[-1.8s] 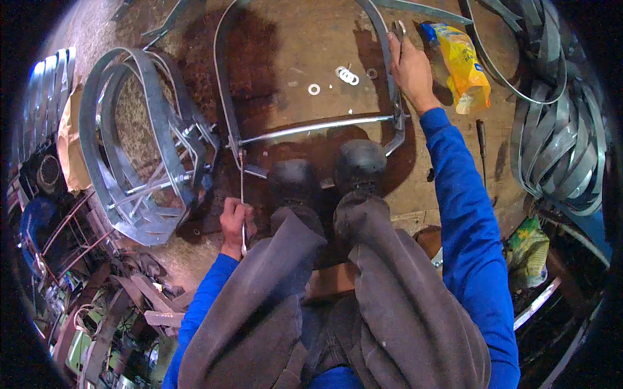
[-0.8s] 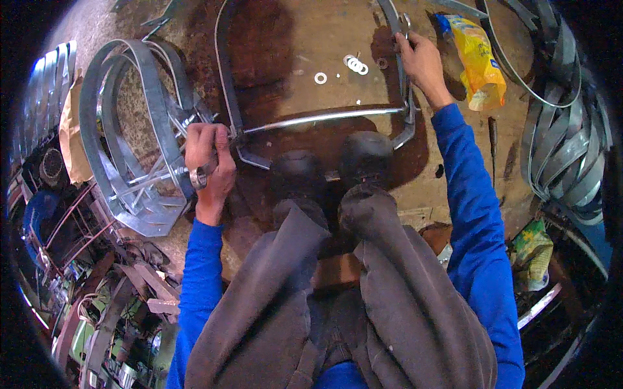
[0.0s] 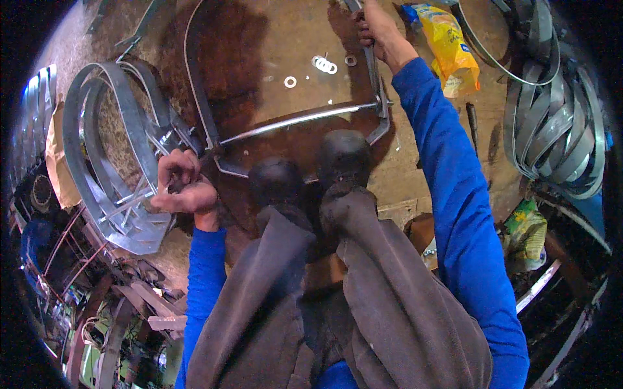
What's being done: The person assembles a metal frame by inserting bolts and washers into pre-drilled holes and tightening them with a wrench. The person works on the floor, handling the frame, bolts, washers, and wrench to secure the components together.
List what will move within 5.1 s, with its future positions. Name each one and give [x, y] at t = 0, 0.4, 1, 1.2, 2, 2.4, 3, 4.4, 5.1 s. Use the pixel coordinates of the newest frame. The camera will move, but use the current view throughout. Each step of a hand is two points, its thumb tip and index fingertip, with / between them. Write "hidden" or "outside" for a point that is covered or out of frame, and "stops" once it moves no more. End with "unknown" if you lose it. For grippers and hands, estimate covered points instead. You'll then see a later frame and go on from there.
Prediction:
long combination wrench: [372, 53] [381, 63] [393, 70] [390, 70] [403, 83] [501, 196] [448, 183] [370, 135] [459, 137]
shorter silver combination wrench: [190, 170] [172, 129] [183, 102] [180, 104] [193, 80] [210, 133] hidden hidden [460, 164]
left hand: [147, 205]/[185, 166] [157, 93]/[180, 111] [168, 63]/[181, 80] [167, 65]/[178, 81] [184, 35]/[197, 52] [78, 169]/[151, 179] [205, 199]/[212, 183] [196, 229]/[201, 224] [264, 197]/[256, 184]
right hand: outside/[355, 17] [374, 11]/[369, 22] [399, 23]/[399, 40] [396, 22]/[396, 40] [408, 27]/[407, 50] [485, 173]/[477, 163] [428, 206]/[427, 198] [380, 147]/[379, 150] [370, 127]/[375, 102]

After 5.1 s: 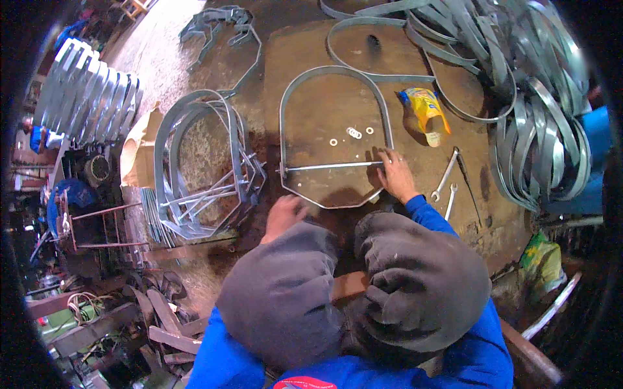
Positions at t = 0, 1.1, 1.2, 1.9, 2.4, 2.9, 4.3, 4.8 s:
D-shaped metal frame with cross rod: [335, 139] [344, 63] [341, 58] [347, 46] [334, 96] [324, 117] [327, 121] [374, 96]
left hand: [309, 210]/[305, 201] [316, 21]/[313, 25] [315, 11]/[312, 15] outside [268, 77]/[268, 80] [247, 108]/[248, 107] [258, 108]/[259, 106] [292, 84]/[303, 58]
right hand: [385, 168]/[387, 151] [383, 12]/[386, 23] outside/[383, 12] outside [346, 69]/[353, 73] [302, 121]/[324, 111] [300, 166]/[327, 114] [369, 104]/[373, 45]

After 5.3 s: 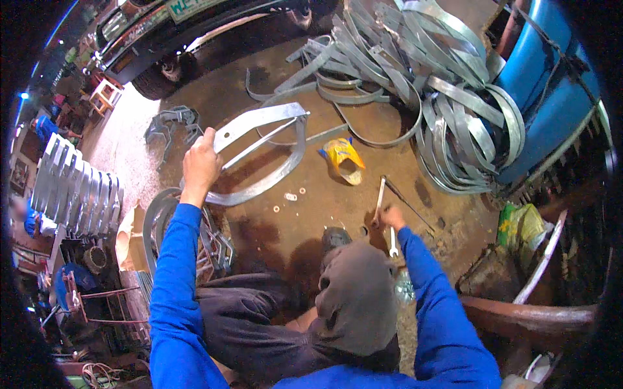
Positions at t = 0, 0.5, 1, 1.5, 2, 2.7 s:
D-shaped metal frame with cross rod: [255, 148] [232, 140] [232, 148] [237, 152] [228, 156] [218, 160]
long combination wrench: [380, 201] [380, 203] [381, 202] [412, 174] [327, 153] [325, 132]
left hand: [213, 149]/[211, 137] [223, 123]/[202, 127] [235, 114]/[229, 114] [224, 120]/[227, 119] [215, 128]/[215, 129] [189, 145]/[200, 152]
right hand: [377, 209]/[385, 215] [370, 224]/[382, 227] [370, 219]/[372, 223] [416, 166]/[409, 168] [323, 158]/[316, 166] [293, 127]/[285, 129]

